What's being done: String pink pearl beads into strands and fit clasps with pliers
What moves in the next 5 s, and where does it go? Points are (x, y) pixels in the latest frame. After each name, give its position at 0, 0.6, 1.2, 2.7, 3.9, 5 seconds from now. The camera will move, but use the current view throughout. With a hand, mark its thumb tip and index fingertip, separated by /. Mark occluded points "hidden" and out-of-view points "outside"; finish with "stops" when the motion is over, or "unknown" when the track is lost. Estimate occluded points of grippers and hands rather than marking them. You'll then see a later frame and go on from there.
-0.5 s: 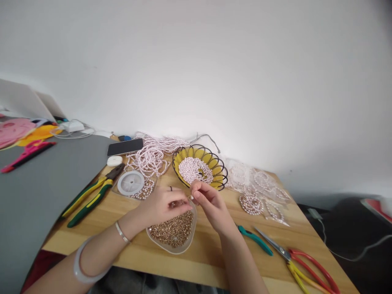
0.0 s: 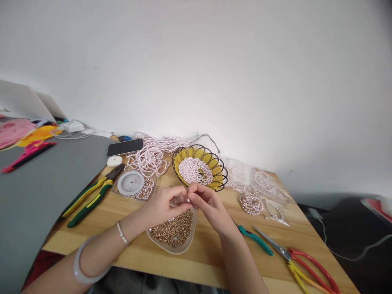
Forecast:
teal-handled needle-nose pliers: (242, 231) (242, 231) (242, 231) (242, 231) (244, 211) (208, 204)
left hand: (190, 204)/(183, 207) (188, 202)/(188, 208) (185, 200)/(184, 207) (185, 195)/(185, 202) (180, 194)/(184, 201) (179, 197)/(183, 202)
right hand: (189, 193)/(190, 201) (190, 193)/(191, 201) (187, 194)/(189, 199) (196, 185)/(191, 193) (236, 211)/(234, 203) (204, 213)/(202, 196)

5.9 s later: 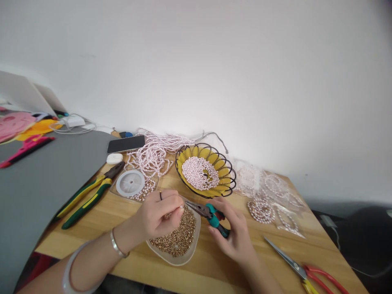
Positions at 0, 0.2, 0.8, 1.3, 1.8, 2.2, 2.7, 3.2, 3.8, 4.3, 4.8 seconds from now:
teal-handled needle-nose pliers: (213, 216) (212, 216) (211, 216) (209, 215) (214, 215) (214, 210) (242, 225) (224, 250) (224, 251) stops
pink pearl bead on a thin gold pin: (183, 207) (183, 206) (183, 206) (182, 207) (184, 204) (182, 201) (188, 218) (192, 228) (193, 232) (192, 234) (193, 236)
left hand: (182, 206)/(182, 217) (182, 205)/(180, 217) (185, 207)/(181, 218) (184, 208)/(179, 219) (183, 205)/(180, 217) (180, 201)/(181, 213) (185, 216)/(185, 227) (189, 225)/(187, 235) (192, 235)/(189, 239) (189, 234)/(192, 238) (193, 240)/(202, 230)
right hand: (207, 222)/(206, 208) (208, 219)/(206, 206) (206, 215)/(208, 201) (205, 215)/(208, 199) (208, 214)/(212, 201) (209, 211)/(213, 198) (253, 230)/(223, 232) (238, 253)/(223, 273) (233, 246)/(221, 273) (233, 244)/(220, 277) (233, 247)/(222, 274)

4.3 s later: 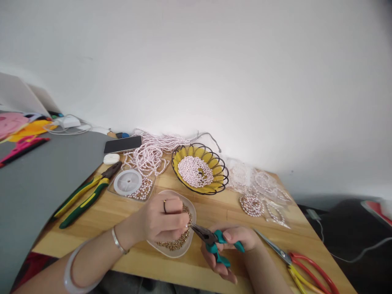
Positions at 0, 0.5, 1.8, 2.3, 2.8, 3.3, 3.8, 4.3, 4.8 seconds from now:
teal-handled needle-nose pliers: (216, 242) (219, 242) (218, 239) (218, 239) (220, 240) (218, 238) (212, 230) (209, 227) (215, 234)
pink pearl bead on a thin gold pin: (188, 225) (189, 228) (191, 222) (190, 223) (191, 225) (190, 219) (188, 213) (186, 210) (191, 215)
left hand: (185, 225)/(188, 229) (189, 229)/(197, 222) (193, 223)/(199, 219) (190, 224)/(198, 221) (192, 226)/(197, 222) (190, 221)/(196, 218) (188, 215)/(194, 211) (187, 212)/(194, 208) (191, 217)/(184, 218)
right hand: (224, 234)/(213, 265) (225, 236)/(216, 262) (226, 232)/(215, 259) (226, 231)/(216, 263) (227, 232)/(218, 263) (224, 232)/(215, 259) (217, 227)/(203, 241) (214, 227)/(199, 237) (223, 229)/(209, 251)

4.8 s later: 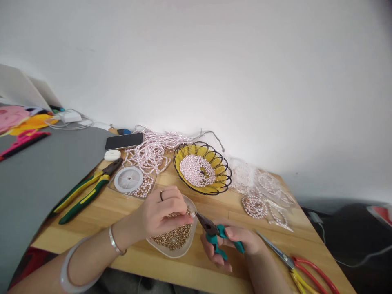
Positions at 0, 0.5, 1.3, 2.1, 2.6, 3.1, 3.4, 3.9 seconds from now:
teal-handled needle-nose pliers: (217, 235) (215, 233) (211, 230) (219, 225) (220, 226) (221, 228) (220, 227) (211, 226)
left hand: (193, 218)/(185, 218) (195, 223)/(196, 210) (193, 216)/(192, 214) (194, 215)/(195, 214) (193, 215)/(194, 215) (193, 214)/(194, 214) (192, 213)/(196, 213) (190, 209)/(191, 209)
right hand: (225, 231)/(210, 252) (222, 231)/(207, 248) (219, 231)/(200, 240) (222, 234)/(206, 229) (223, 234)/(207, 229) (224, 231)/(211, 236) (224, 230)/(210, 234) (217, 229)/(201, 233)

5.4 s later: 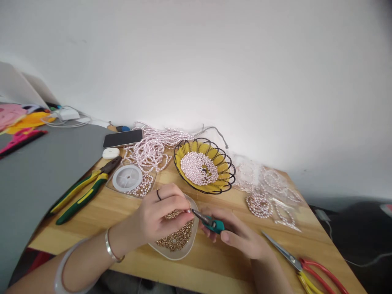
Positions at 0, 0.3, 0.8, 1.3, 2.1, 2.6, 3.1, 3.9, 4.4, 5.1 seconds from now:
teal-handled needle-nose pliers: (216, 225) (217, 225) (218, 226) (218, 226) (219, 225) (221, 224) (220, 222) (219, 221) (217, 221) (216, 215)
pink pearl bead on a thin gold pin: (189, 211) (189, 212) (189, 212) (189, 213) (189, 213) (189, 217) (186, 212) (187, 208) (186, 207) (186, 196)
left hand: (192, 212)/(192, 214) (193, 216)/(191, 218) (191, 215)/(191, 219) (192, 216)/(193, 216) (192, 217)/(195, 213) (190, 215)/(193, 218) (188, 211)/(190, 212) (188, 207)/(197, 204) (187, 199)/(191, 199) (183, 197)/(184, 209)
right hand: (220, 236)/(199, 221) (220, 237)/(201, 224) (222, 238)/(203, 216) (222, 240)/(203, 217) (221, 238)/(204, 214) (223, 239)/(212, 213) (216, 235)/(206, 211) (212, 231)/(207, 207) (214, 233)/(207, 208) (210, 224)/(205, 202)

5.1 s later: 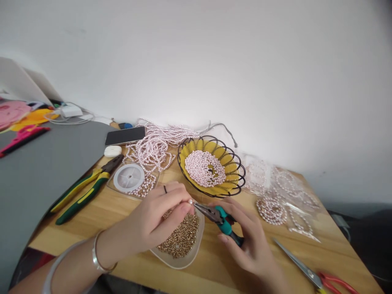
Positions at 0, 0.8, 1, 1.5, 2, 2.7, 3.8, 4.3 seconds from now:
teal-handled needle-nose pliers: (224, 222) (226, 228) (226, 229) (227, 233) (225, 232) (224, 233) (228, 238) (226, 238)
pink pearl bead on a thin gold pin: (190, 202) (191, 212) (190, 214) (191, 220) (191, 215) (191, 212) (191, 222) (187, 217)
left hand: (187, 203)/(188, 216) (191, 215)/(198, 219) (190, 216)/(194, 225) (193, 222)/(207, 226) (189, 216)/(209, 213) (189, 213)/(209, 211) (197, 227)/(202, 225) (190, 220)/(198, 218)
right hand: (216, 232)/(211, 207) (219, 238)/(213, 211) (219, 241)/(212, 212) (223, 251)/(211, 215) (226, 248)/(217, 216) (226, 251)/(218, 220) (234, 259)/(221, 223) (227, 256)/(219, 218)

